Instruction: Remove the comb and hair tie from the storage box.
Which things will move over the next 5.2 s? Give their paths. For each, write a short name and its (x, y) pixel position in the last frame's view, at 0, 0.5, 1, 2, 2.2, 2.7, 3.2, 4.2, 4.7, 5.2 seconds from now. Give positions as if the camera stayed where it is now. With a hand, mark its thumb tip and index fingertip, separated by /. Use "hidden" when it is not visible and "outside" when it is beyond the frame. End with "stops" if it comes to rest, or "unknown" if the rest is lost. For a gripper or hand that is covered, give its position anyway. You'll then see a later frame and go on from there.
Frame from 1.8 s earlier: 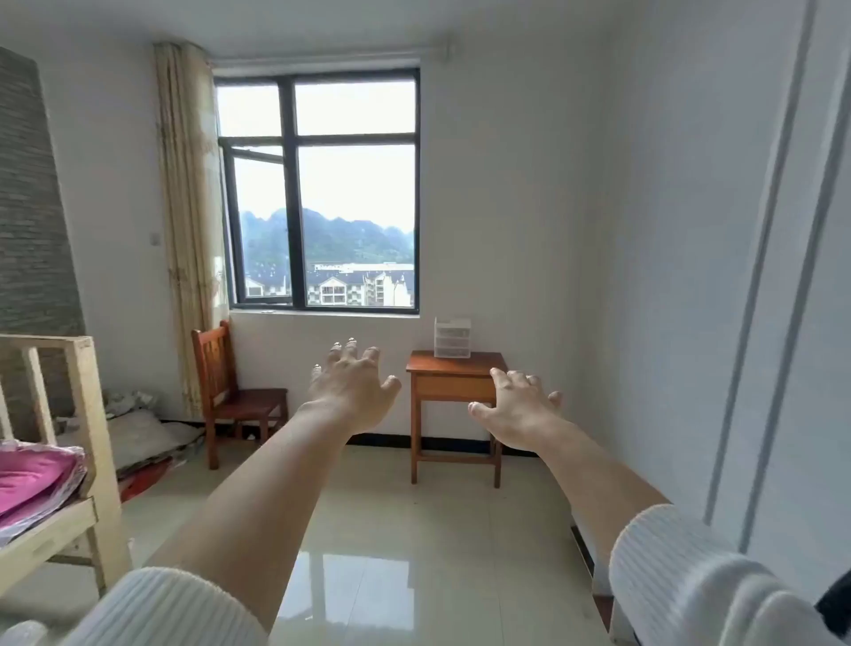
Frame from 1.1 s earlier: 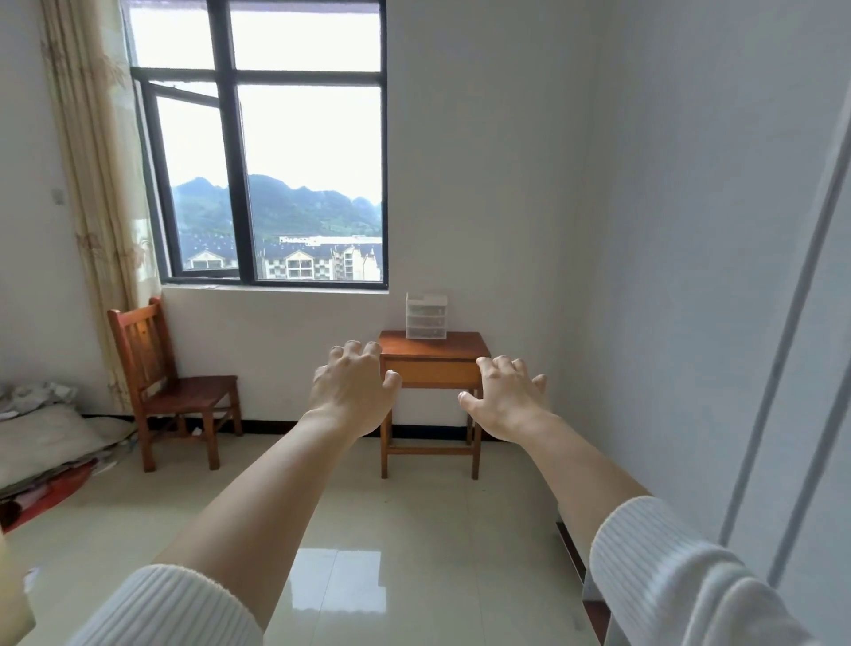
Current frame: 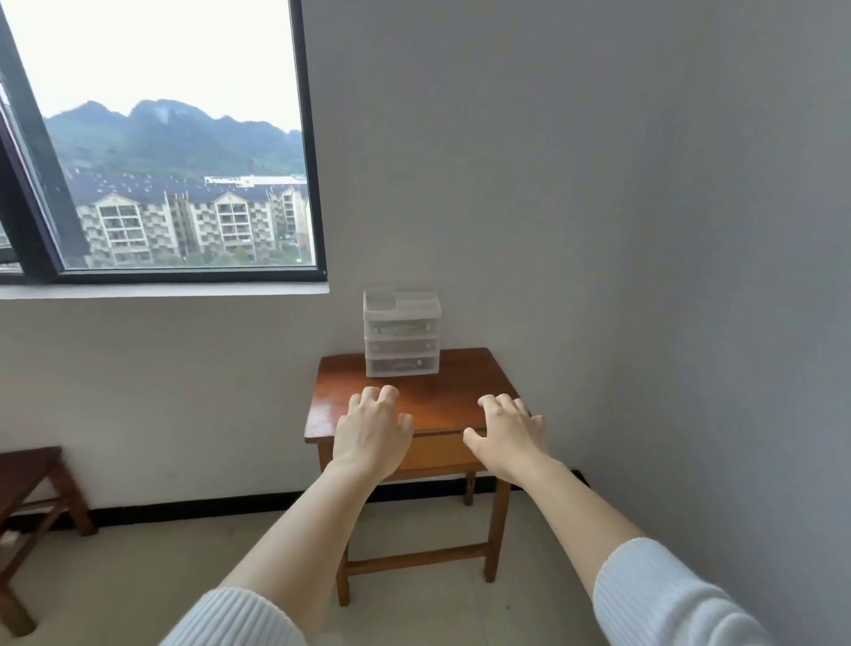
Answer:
translucent plastic drawer: (402, 328) (402, 328) (398, 327) (405, 344) (406, 346) (406, 346) (406, 346) (406, 346) (411, 358) (411, 365)
teal wide-tooth comb: hidden hidden hidden (401, 328) (401, 328) (404, 329) (402, 328) (389, 319) (410, 337) (413, 354)
beige scrunchie hair tie: hidden hidden hidden (412, 326) (412, 326) (412, 326) (412, 322) (413, 292) (439, 325) (441, 349)
left hand: (399, 407)/(393, 387) (380, 345)/(376, 341) (377, 311)/(363, 316) (373, 341)/(369, 336) (374, 337)/(363, 329) (390, 337)/(391, 330) (391, 334)/(388, 333) (381, 339)/(380, 343) (404, 338)/(402, 339) (400, 359)/(402, 357)
right hand: (467, 423)/(478, 398) (425, 345)/(431, 340) (408, 321)/(406, 327) (437, 338)/(444, 348) (439, 329)/(450, 326) (420, 334)/(419, 333) (419, 331)/(422, 329) (411, 297)/(415, 299) (442, 335)/(439, 336) (443, 353)/(448, 351)

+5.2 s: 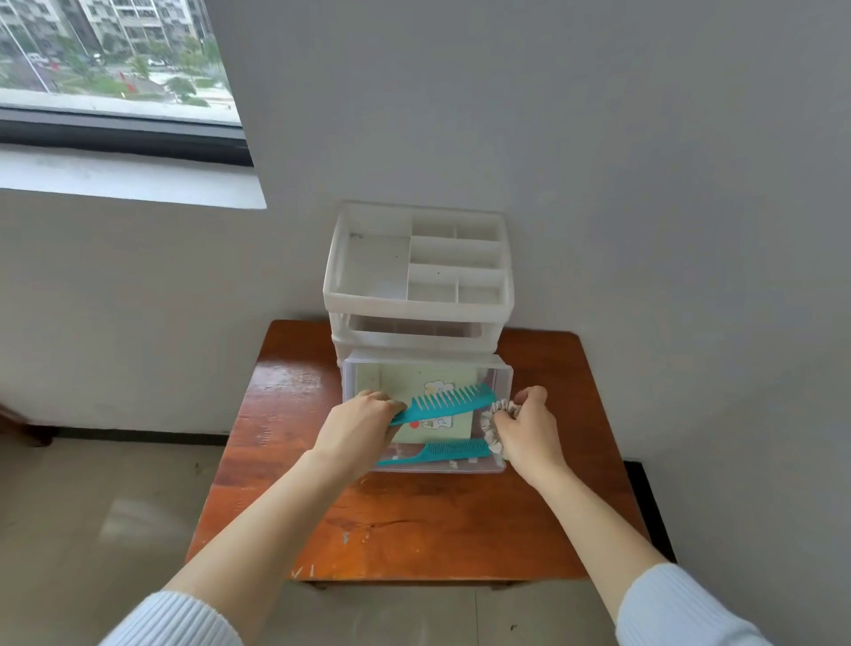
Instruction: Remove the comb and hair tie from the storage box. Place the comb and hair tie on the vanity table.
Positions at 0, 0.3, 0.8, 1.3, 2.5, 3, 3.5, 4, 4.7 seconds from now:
translucent plastic drawer: (425, 414) (425, 427) (424, 450) (418, 423) (418, 360) (415, 359) (429, 409) hidden hidden
teal wide-tooth comb: (432, 406) (435, 433) (437, 468) (407, 385) (297, 283) (279, 297) outside hidden hidden
teal rat-tail comb: (439, 453) (439, 453) (456, 497) hidden (298, 270) (283, 279) outside hidden hidden
beige scrunchie hair tie: (499, 426) (491, 441) (496, 447) (495, 411) (516, 370) (510, 351) (218, 511) hidden hidden
left hand: (403, 416)/(409, 399) (422, 467)/(399, 457) (420, 502)/(407, 496) (381, 426)/(372, 427) (338, 322)/(336, 334) (315, 318)/(311, 352) (66, 577)/(133, 587) unknown
right hand: (498, 406)/(510, 401) (496, 427)/(497, 440) (501, 431)/(501, 448) (497, 395)/(497, 420) (518, 365)/(510, 384) (515, 341)/(495, 353) (219, 474)/(195, 499) unknown

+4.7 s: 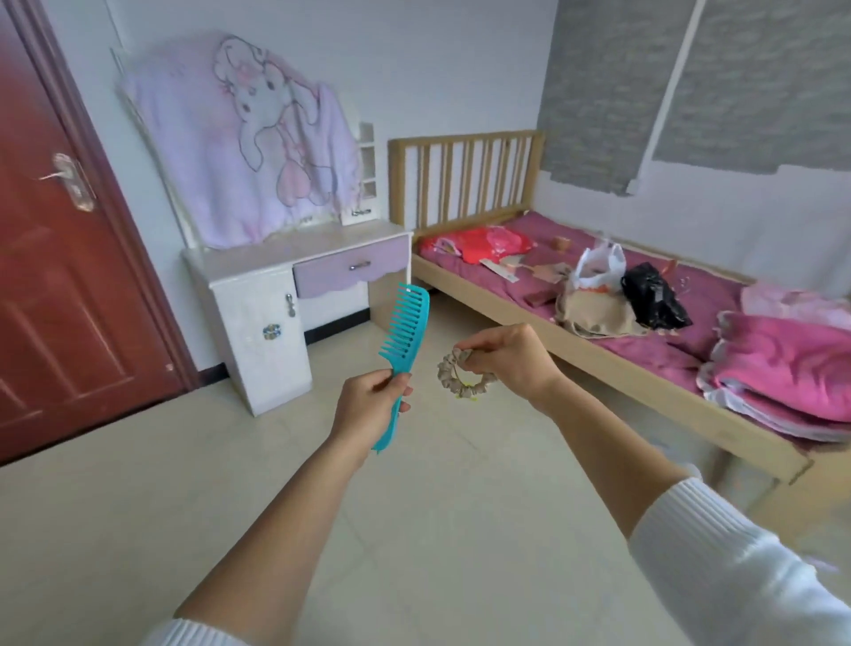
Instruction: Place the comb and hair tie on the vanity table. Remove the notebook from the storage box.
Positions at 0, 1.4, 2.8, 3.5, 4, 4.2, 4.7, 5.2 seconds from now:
teal wide-tooth comb: (402, 356) (294, 226) (291, 221) hidden hidden hidden hidden hidden
beige scrunchie hair tie: (464, 374) (321, 221) (309, 221) hidden hidden hidden hidden hidden
left hand: (403, 375)/(411, 378) (300, 239)/(300, 242) (312, 225)/(314, 227) (473, 262)/(479, 265) (799, 524)/(817, 538) outside unknown
right hand: (467, 367)/(455, 353) (321, 219)/(318, 216) (333, 219)/(338, 222) (476, 288)/(494, 293) (801, 636)/outside outside unknown

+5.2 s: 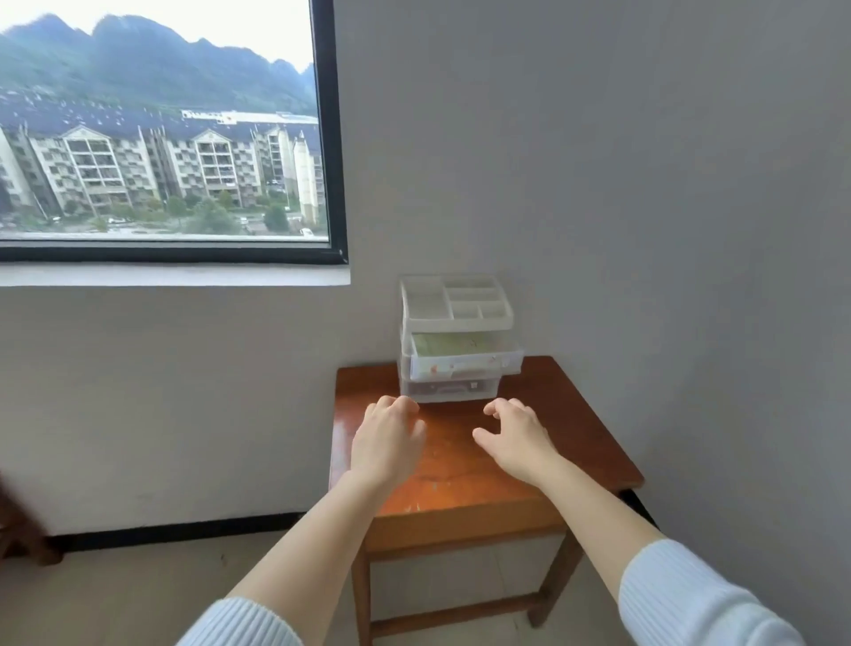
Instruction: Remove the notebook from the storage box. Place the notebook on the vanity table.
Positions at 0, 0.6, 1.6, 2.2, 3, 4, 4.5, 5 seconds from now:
light green notebook: (455, 344) (455, 344) (452, 345) (462, 338) (503, 373) (445, 401) outside hidden
left hand: (414, 415)/(416, 405) (450, 366)/(434, 349) (465, 360)/(461, 364) (459, 365)/(458, 353) (449, 353)/(440, 319) (402, 414)/(409, 430) outside unknown
right hand: (476, 426)/(484, 409) (488, 341)/(492, 346) (479, 346)/(485, 355) (501, 332)/(501, 337) (525, 341)/(515, 347) (460, 351)/(452, 364) outside unknown

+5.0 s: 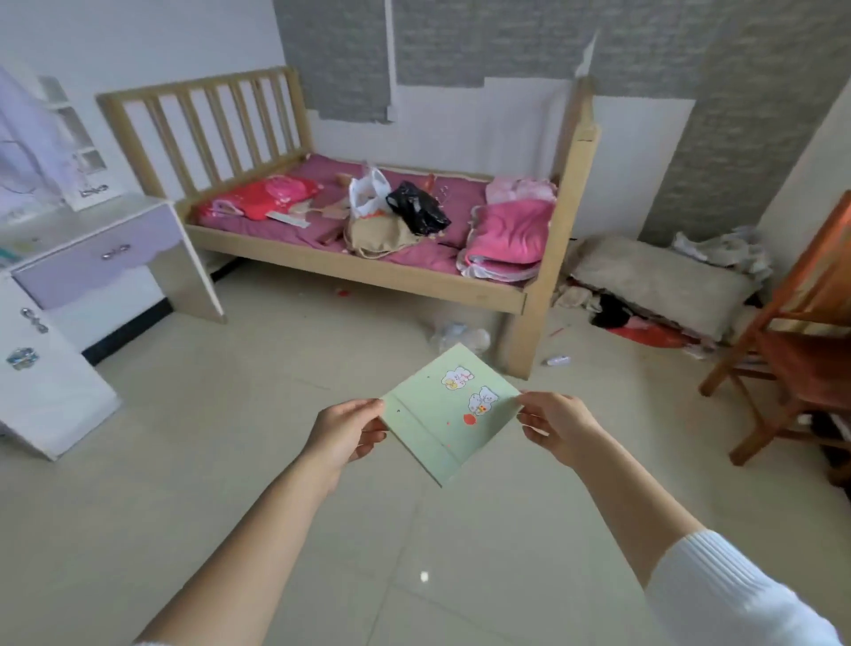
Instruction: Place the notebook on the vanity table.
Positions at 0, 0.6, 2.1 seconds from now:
light green notebook: (449, 412) (223, 246) (78, 201)
left hand: (381, 404)/(389, 408) (182, 254)/(182, 249) (63, 206)/(63, 206)
right hand: (517, 403)/(515, 398) (271, 233)/(268, 229) (106, 204)/(103, 203)

